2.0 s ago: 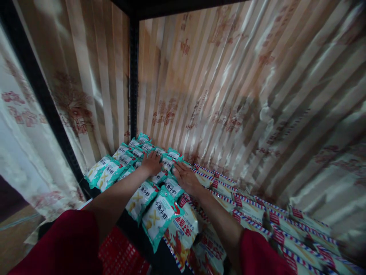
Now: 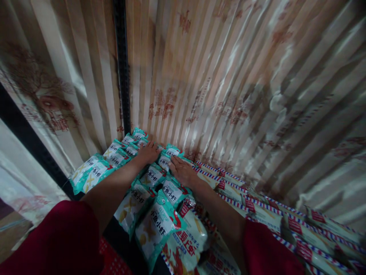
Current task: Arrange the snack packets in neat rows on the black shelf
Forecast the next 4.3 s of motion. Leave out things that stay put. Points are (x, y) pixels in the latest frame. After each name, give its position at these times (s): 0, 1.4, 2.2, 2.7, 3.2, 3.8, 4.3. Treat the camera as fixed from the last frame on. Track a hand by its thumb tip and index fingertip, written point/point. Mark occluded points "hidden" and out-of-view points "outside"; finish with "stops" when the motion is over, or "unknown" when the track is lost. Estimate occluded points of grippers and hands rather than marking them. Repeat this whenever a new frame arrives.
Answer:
left hand: (161, 150)/(160, 146) (176, 189)/(180, 178) (165, 256)/(167, 225) outside/(164, 267) outside/(162, 262) (126, 209)/(119, 189) (121, 203)/(113, 184)
right hand: (169, 164)/(170, 158) (182, 188)/(177, 178) (175, 209)/(172, 192) (169, 253)/(166, 222) (164, 254)/(162, 223) (153, 249)/(151, 221) (154, 248)/(151, 221)

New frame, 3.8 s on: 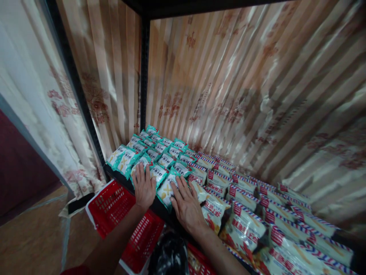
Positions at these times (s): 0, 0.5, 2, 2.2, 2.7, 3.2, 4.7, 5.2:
left hand: (153, 178)/(149, 165) (150, 174)/(144, 162) (179, 210)/(182, 194) (187, 207)/(191, 192) (197, 196)/(199, 182) (196, 191)/(197, 177) (206, 225)/(212, 208) (211, 217)/(221, 206)
right hand: (173, 198)/(170, 184) (174, 197)/(170, 183) (203, 218)/(201, 201) (203, 216)/(202, 199) (204, 205)/(203, 190) (201, 201)/(200, 186) (234, 236)/(230, 214) (246, 262)/(238, 234)

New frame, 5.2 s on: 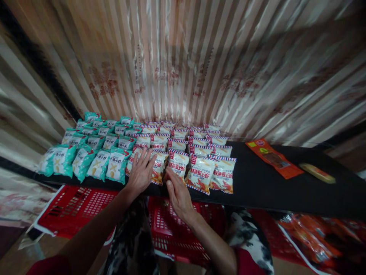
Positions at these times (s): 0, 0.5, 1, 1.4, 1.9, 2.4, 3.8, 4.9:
left hand: (151, 167)/(157, 156) (160, 173)/(164, 162) (164, 171)/(167, 159) (163, 169)/(165, 156) (163, 162)/(166, 153) (165, 157)/(167, 150) (172, 162)/(176, 155) (192, 188)/(198, 177)
right hand: (168, 183)/(165, 169) (180, 192)/(176, 177) (177, 176)/(177, 163) (171, 173)/(172, 159) (175, 172)/(175, 159) (175, 172)/(174, 158) (205, 178)/(204, 166) (236, 185)/(240, 173)

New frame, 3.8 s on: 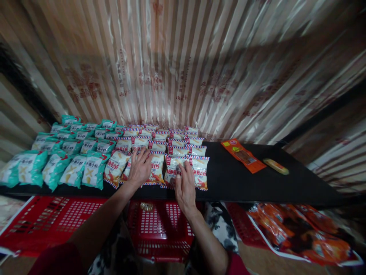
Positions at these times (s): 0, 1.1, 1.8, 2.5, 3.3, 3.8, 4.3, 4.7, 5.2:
left hand: (150, 163)/(154, 156) (169, 187)/(175, 176) (171, 189)/(177, 178) (173, 190)/(179, 180) (202, 186)/(207, 176) stops
right hand: (179, 176)/(179, 165) (207, 181)/(211, 169) (200, 182)/(205, 170) (207, 168)/(205, 161) (212, 156)/(205, 149) unknown

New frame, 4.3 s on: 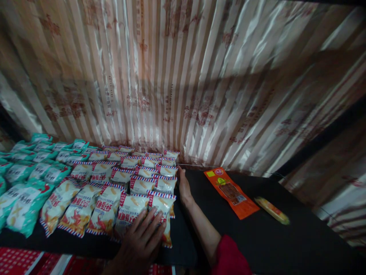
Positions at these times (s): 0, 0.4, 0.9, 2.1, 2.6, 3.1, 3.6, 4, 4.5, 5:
left hand: (160, 240)/(166, 225) (160, 239)/(166, 226) (160, 239)/(165, 226) (158, 240)/(165, 227) (156, 274)/(166, 259) outside/(158, 264) outside/(154, 266) outside outside unknown
right hand: (183, 169)/(176, 165) (181, 160)/(174, 161) (180, 160)/(172, 160) (181, 174)/(174, 169) (189, 220)/(183, 206) (170, 232)/(170, 213) (176, 239)/(173, 218) outside/(214, 248) outside outside

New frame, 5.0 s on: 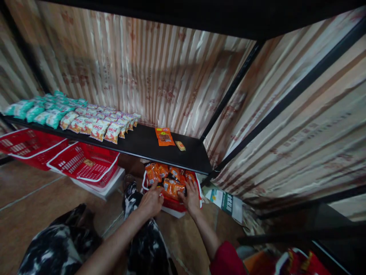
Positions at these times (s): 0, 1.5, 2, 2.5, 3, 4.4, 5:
orange and black snack packets: (174, 189) (177, 189) (176, 172) (166, 177) (163, 177) (151, 170) (149, 164)
left hand: (161, 197)/(164, 189) (171, 193)/(167, 179) (169, 166)/(167, 165) (161, 173)/(161, 174) (159, 174)/(160, 172) (148, 170)/(149, 170) (145, 163)/(147, 165)

